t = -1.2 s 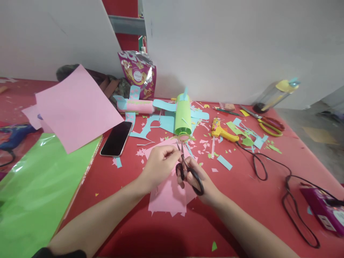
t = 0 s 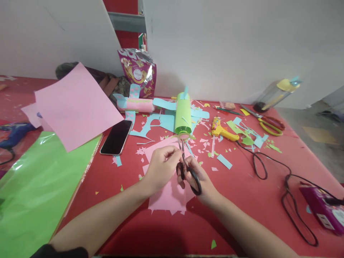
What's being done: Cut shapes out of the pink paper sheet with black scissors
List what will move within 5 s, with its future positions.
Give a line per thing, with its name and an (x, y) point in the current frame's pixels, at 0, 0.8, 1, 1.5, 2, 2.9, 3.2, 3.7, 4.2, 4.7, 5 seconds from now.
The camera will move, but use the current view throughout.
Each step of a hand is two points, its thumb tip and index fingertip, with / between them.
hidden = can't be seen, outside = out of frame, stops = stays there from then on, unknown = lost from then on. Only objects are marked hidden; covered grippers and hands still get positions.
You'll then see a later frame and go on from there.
black scissors: (185, 168) (186, 167) (190, 163) (205, 156) (203, 161) (199, 163) (197, 164) (196, 164) (195, 165) (195, 167) (194, 168)
tiny pink paper star: (181, 151) (181, 152) (181, 153) (188, 160) (188, 164) (185, 164) (183, 166) (158, 147) (142, 150) hidden hidden
left hand: (181, 151)/(181, 164) (179, 152)/(180, 162) (178, 152)/(178, 162) (186, 160)/(183, 170) (187, 165)/(174, 170) (181, 163)/(179, 170) (179, 165)/(177, 171) (154, 148)/(153, 154) (138, 149)/(137, 154) (163, 164)/(162, 157) (165, 170)/(166, 158)
right hand: (188, 172)/(188, 171) (186, 171)/(189, 170) (189, 165)/(192, 166) (191, 159)/(201, 156) (189, 164)/(202, 162) (187, 167)/(200, 163) (187, 169)/(199, 164) (186, 168)/(197, 164) (185, 167)/(197, 165) (185, 170)/(196, 167) (184, 172)/(196, 168)

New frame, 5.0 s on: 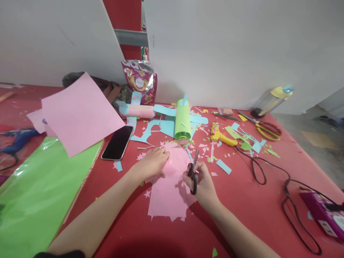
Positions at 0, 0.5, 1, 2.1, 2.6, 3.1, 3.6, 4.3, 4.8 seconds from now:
black scissors: (193, 173) (193, 173) (199, 170) (204, 168) (201, 169) (199, 169) (195, 172) (195, 172) (202, 170)
palm-sized pink paper piece: (171, 164) (176, 158) (177, 155) (188, 155) (189, 158) (190, 158) (188, 160) (190, 159) (190, 154)
left hand: (164, 176)/(166, 163) (161, 159)/(166, 157) (168, 149)/(172, 150) (174, 160)/(180, 162) (179, 166)/(189, 165) (180, 167)/(191, 166) (180, 167)/(190, 169) (186, 171)/(191, 170) (183, 165)/(184, 161)
right hand: (183, 177)/(195, 173) (184, 176)/(195, 173) (187, 173)/(199, 172) (192, 170)/(204, 169) (191, 170)/(203, 167) (191, 170)/(201, 167) (189, 173)/(198, 168) (190, 173)/(199, 169) (193, 170)/(206, 168)

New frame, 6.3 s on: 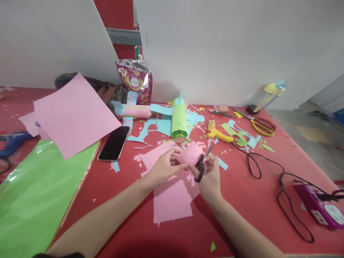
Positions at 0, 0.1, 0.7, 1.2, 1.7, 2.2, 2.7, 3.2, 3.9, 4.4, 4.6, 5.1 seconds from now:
black scissors: (203, 163) (203, 162) (205, 162) (205, 163) (189, 170) (184, 173) (185, 171) (185, 171) (187, 171) (204, 164) stops
palm-sized pink paper piece: (190, 154) (190, 154) (190, 154) (190, 154) (174, 136) (180, 142) (183, 143) (182, 143) (178, 139) (191, 154) stops
left hand: (189, 165)/(185, 157) (189, 164)/(185, 164) (187, 162)/(185, 165) (186, 161)/(184, 164) (172, 144)/(171, 144) (177, 150)/(176, 150) (179, 153)/(179, 152) (179, 153)/(179, 152) (175, 147)/(174, 148) (186, 162)/(184, 164) stops
right hand: (189, 165)/(205, 163) (190, 165)/(204, 162) (194, 163)/(207, 162) (194, 163)/(207, 162) (185, 170)/(190, 170) (180, 174)/(185, 174) (182, 172)/(186, 173) (182, 172)/(186, 174) (182, 172)/(187, 171) (189, 165)/(203, 163) stops

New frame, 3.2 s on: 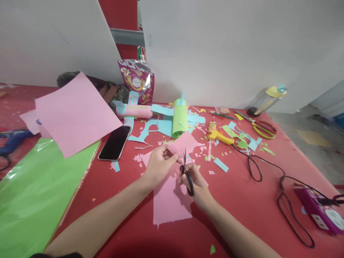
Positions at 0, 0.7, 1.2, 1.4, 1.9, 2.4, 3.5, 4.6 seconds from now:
black scissors: (186, 172) (188, 172) (204, 166) (204, 166) (204, 166) (202, 165) (185, 174) (186, 173)
palm-sized pink paper piece: (183, 144) (179, 140) (191, 156) (192, 157) (192, 158) (184, 147) (181, 142) (183, 144)
left hand: (180, 154)/(180, 153) (176, 148)/(175, 149) (186, 164)/(185, 166) (189, 165)/(187, 168) (187, 165)/(186, 168) (183, 156)/(182, 155) (179, 152)/(178, 151) (179, 154)/(179, 153)
right hand: (183, 173)/(187, 176) (183, 173)/(188, 173) (190, 166)/(203, 165) (190, 166)/(204, 165) (190, 167)/(204, 165) (191, 166)/(201, 166) (182, 176)/(187, 176) (183, 173)/(188, 174)

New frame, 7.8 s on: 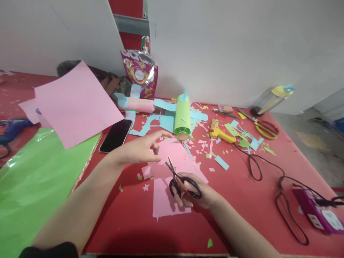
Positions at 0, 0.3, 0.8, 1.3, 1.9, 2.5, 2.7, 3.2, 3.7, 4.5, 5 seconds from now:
black scissors: (180, 181) (180, 179) (183, 183) (183, 184) (181, 186) (179, 190) (179, 190) (186, 170) (201, 164) (201, 164) (195, 167)
palm-sized pink paper piece: (172, 153) (172, 152) (175, 155) (178, 162) (176, 165) (172, 172) (172, 172) hidden hidden hidden hidden
small pink paper cutout: hidden hidden hidden hidden hidden hidden hidden (169, 163) (186, 164) (180, 165) (184, 171)
left hand: (160, 158)/(171, 139) (159, 157)/(170, 136) (163, 163)/(177, 142) (164, 168)/(181, 150) (161, 173)/(179, 156) (158, 180)/(176, 165) (157, 180)/(176, 165) (167, 164)/(182, 142) (184, 163)/(189, 139) (178, 157)/(183, 153) (187, 171)/(180, 177)
right hand: (184, 182)/(177, 189) (187, 178)/(179, 188) (186, 186)/(185, 189) (184, 190)/(185, 188) (182, 192)/(186, 189) (176, 199)/(188, 191) (176, 200)/(188, 190) (186, 175)/(192, 174) (188, 167)/(202, 162) (189, 167)/(201, 163) (183, 173)/(197, 165)

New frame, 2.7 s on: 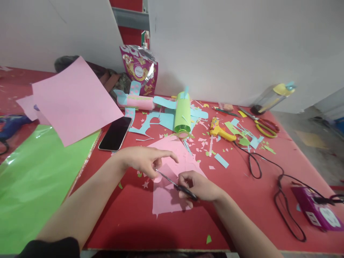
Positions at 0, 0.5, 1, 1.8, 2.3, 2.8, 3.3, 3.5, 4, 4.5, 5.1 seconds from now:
black scissors: (179, 187) (186, 168) (202, 161) (201, 161) (195, 165) (203, 162) (204, 161) (204, 161) (201, 162) (195, 166) (197, 164)
small pink paper cutout: hidden (169, 161) (187, 162) (180, 162) (184, 168) (188, 162) (189, 162) (189, 162) (187, 165) (184, 170) (184, 166)
left hand: (157, 177)/(176, 162) (167, 162)/(182, 140) (184, 161)/(190, 136) (178, 155)/(183, 151) (187, 169)/(180, 174) (190, 160)/(186, 166) (191, 160)/(187, 168) (192, 161)/(187, 169) (188, 165)/(185, 171) (185, 170)/(178, 179) (183, 164)/(174, 172)
right hand: (176, 197)/(187, 188) (186, 173)/(192, 172) (188, 165)/(202, 159) (189, 165)/(201, 160) (183, 171)/(197, 163) (190, 164)/(204, 160) (191, 162)/(205, 160) (191, 162)/(205, 161) (189, 164)/(202, 161) (184, 173)/(196, 164) (185, 169)/(198, 164)

